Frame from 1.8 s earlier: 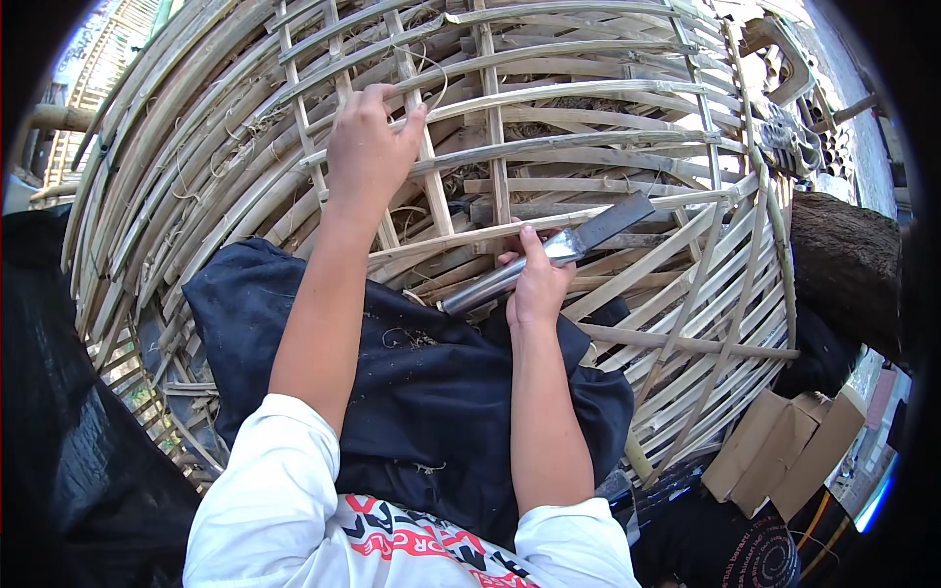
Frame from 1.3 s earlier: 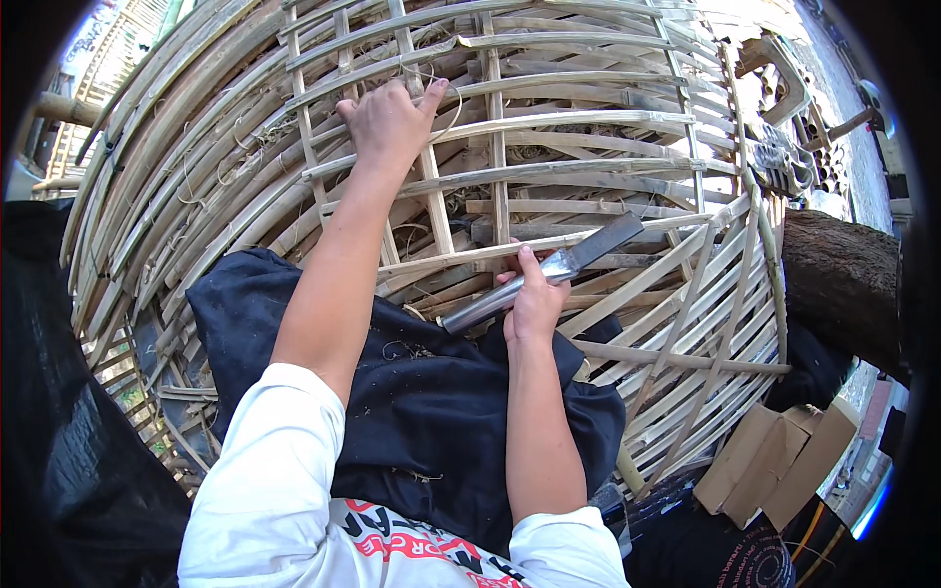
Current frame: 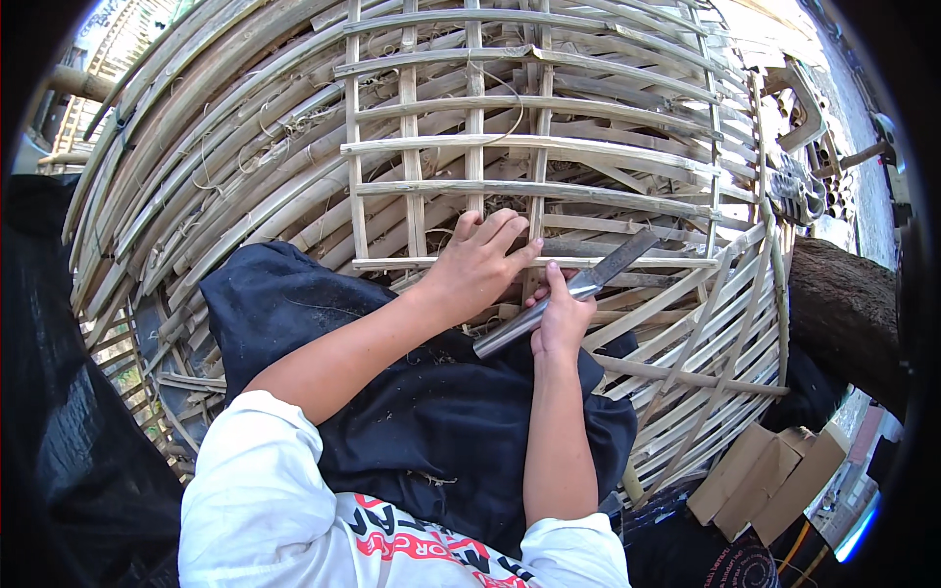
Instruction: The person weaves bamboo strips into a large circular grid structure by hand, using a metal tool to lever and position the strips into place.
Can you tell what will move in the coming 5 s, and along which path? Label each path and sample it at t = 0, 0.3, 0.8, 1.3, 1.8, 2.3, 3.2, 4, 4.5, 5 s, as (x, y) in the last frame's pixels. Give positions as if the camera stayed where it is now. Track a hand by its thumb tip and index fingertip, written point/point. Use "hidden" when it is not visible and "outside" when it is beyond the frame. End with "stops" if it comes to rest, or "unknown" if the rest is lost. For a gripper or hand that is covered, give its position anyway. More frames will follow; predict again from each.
metal knife with tubular steel handle: (578, 287) (579, 288) (578, 289) (579, 286) (579, 285) (577, 286) (571, 281) (567, 257) (564, 255) (573, 252)
left hand: (509, 276)/(534, 246) (511, 278)/(537, 249) (514, 272)/(537, 247) (514, 268)/(537, 241) (515, 269)/(539, 237) (514, 267)/(540, 236) (517, 262)/(535, 235) (522, 246)/(531, 220) stops
right hand: (551, 261)/(555, 270) (552, 260)/(553, 271) (550, 260)/(557, 271) (550, 259)/(554, 269) (552, 258)/(553, 265) (551, 257)/(554, 265) (546, 253)/(547, 265) (546, 241)/(544, 246) (550, 232)/(551, 245) (557, 230)/(556, 240)

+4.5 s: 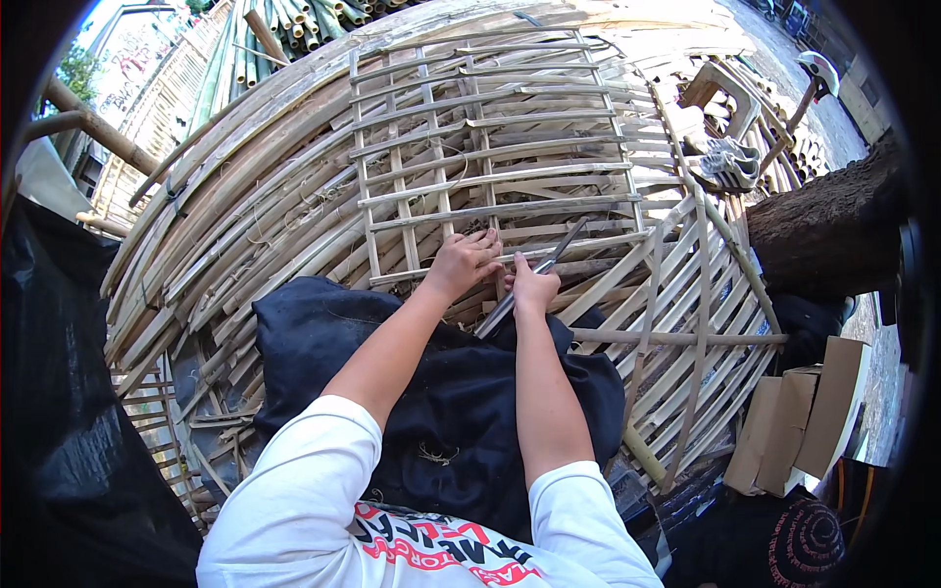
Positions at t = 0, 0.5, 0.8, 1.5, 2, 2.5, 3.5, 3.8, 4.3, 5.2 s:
metal knife with tubular steel handle: (537, 273) (542, 270) (544, 270) (542, 269) (542, 268) (543, 269) (682, 354) (676, 366) stops
right hand: (518, 253)/(522, 264) (524, 252)/(525, 261) (523, 252)/(525, 261) (522, 252)/(527, 263) (521, 251)/(526, 262) (522, 251)/(526, 264) (674, 365)/(701, 352) (673, 379)/(694, 366) (638, 504)/(644, 501) (626, 491)/(632, 485)

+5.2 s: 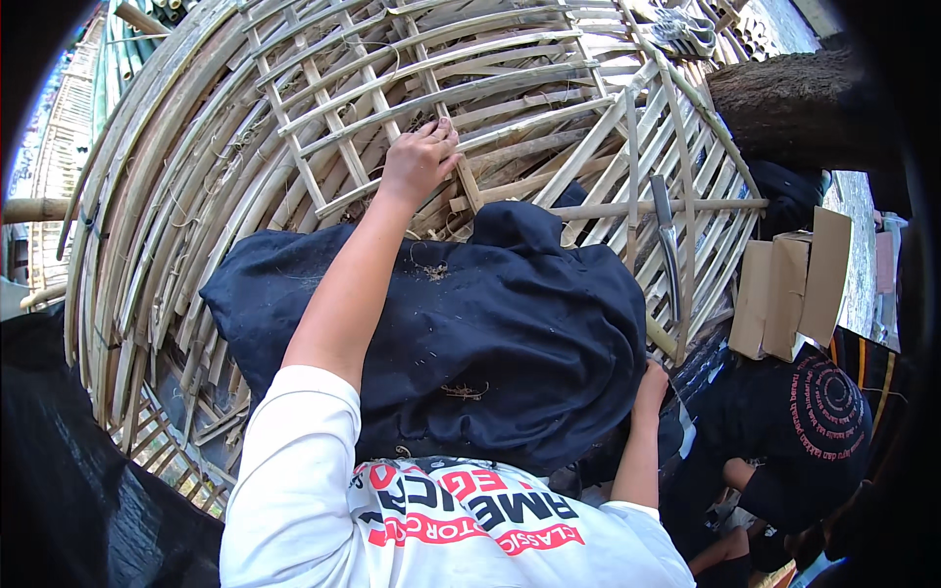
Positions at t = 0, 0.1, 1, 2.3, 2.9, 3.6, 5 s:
small bamboo lattice panel: (416, 40) (415, 39) (422, 40) (419, 40) (418, 40) (418, 40) (408, 8)
left hand: (456, 156)/(454, 136) (457, 156)/(454, 137) (463, 160)/(460, 141) (469, 159)/(464, 151) (467, 160)/(463, 154) (463, 162)/(459, 153) (447, 109)/(443, 98)
right hand: (639, 369)/(643, 362) (645, 369)/(649, 362) (477, 147)/(494, 135) (475, 147)/(491, 135) (471, 151)/(487, 135) (469, 163)/(456, 132) (456, 110)/(446, 87)

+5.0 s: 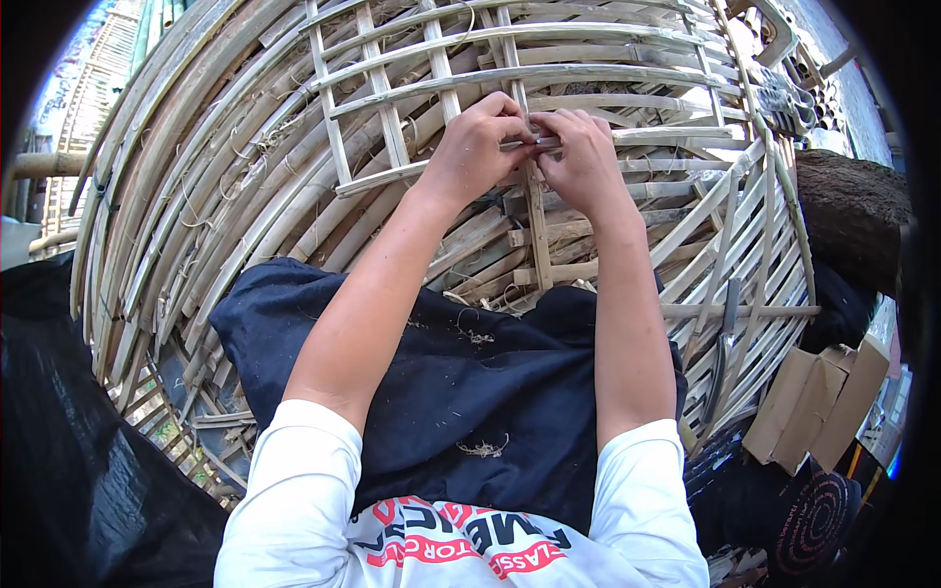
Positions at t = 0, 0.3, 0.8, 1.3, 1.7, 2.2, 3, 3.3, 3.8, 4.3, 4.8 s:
left hand: (531, 152)/(529, 138) (524, 145)/(524, 131) (515, 147)/(516, 137) (511, 144)/(512, 131) (520, 143)/(522, 132) (518, 143)/(521, 133) (526, 145)/(524, 132) (527, 142)/(520, 131) (532, 145)/(521, 135) stops
right hand: (540, 153)/(533, 120) (537, 145)/(529, 114) (531, 151)/(525, 113) (520, 138)/(525, 118) (532, 140)/(534, 123) (530, 143)/(530, 125) (535, 133)/(533, 121) (536, 133)/(535, 118) (556, 112)/(548, 102) (554, 142)/(543, 113) (539, 128)/(541, 109)

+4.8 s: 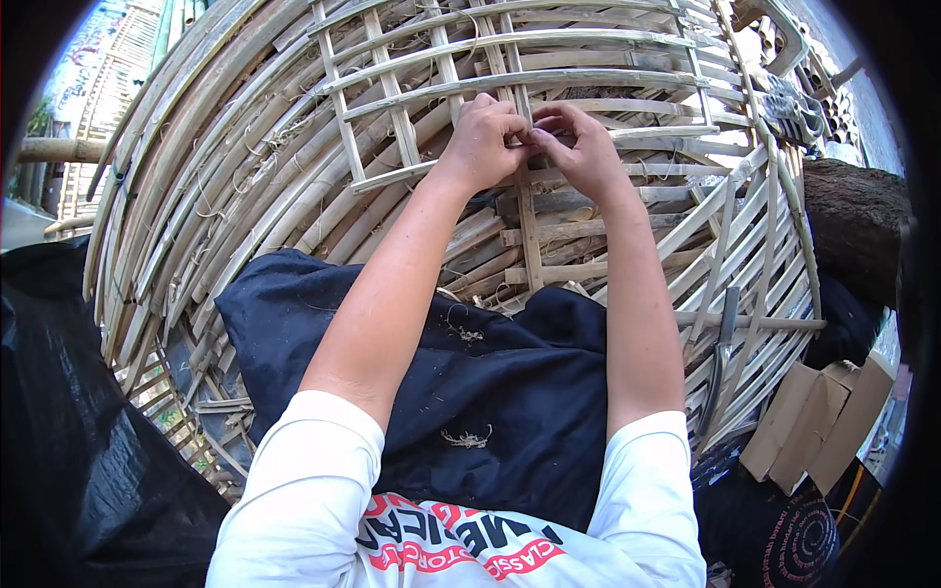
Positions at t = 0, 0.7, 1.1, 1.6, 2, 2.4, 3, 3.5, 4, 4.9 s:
metal knife with tubular steel handle: (722, 353) (722, 353) (722, 353) (721, 359) (722, 356) (735, 344) (562, 205) (553, 202) (553, 202) (544, 204)
small bamboo lattice panel: (506, 9) (504, 14) (509, 14) (508, 12) (507, 15) (509, 28) (507, 10) (504, 15) (505, 19) (509, 30)
right hand: (534, 133)/(537, 114) (533, 134)/(538, 110) (610, 121)/(609, 107) (708, 397)/(738, 385) (706, 398)/(728, 388) (708, 390)/(725, 382) (544, 274)/(579, 248) (537, 274)/(573, 246) stops

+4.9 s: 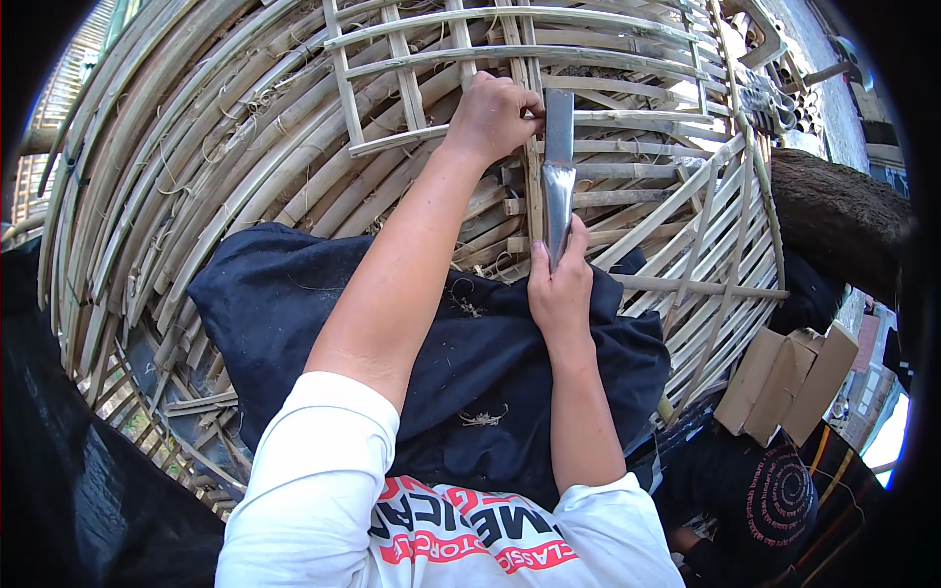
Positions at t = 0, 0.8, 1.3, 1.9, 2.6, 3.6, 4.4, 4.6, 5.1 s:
metal knife with tubular steel handle: (559, 176) (559, 177) (560, 178) (568, 172) (575, 175) (584, 168) (580, 168) (574, 168) (569, 171)
small bamboo lattice panel: (525, 3) (527, 11) (528, 17) (530, 27) (531, 33) (529, 33) outside stops
left hand: (542, 122)/(538, 116) (550, 125)/(537, 117) (541, 124)/(537, 115) (543, 122)/(538, 114) (548, 123)/(539, 115) (551, 124)/(536, 109) (498, 130)/(502, 108) (501, 123)/(496, 117) (501, 127)/(500, 118)
right hand: (541, 245)/(573, 213) (542, 244)/(569, 225) (540, 246)/(570, 226) (543, 244)/(572, 226) (545, 246)/(575, 227) (557, 236)/(586, 217) (547, 232)/(588, 192) (547, 229)/(581, 191) (545, 230)/(571, 200)

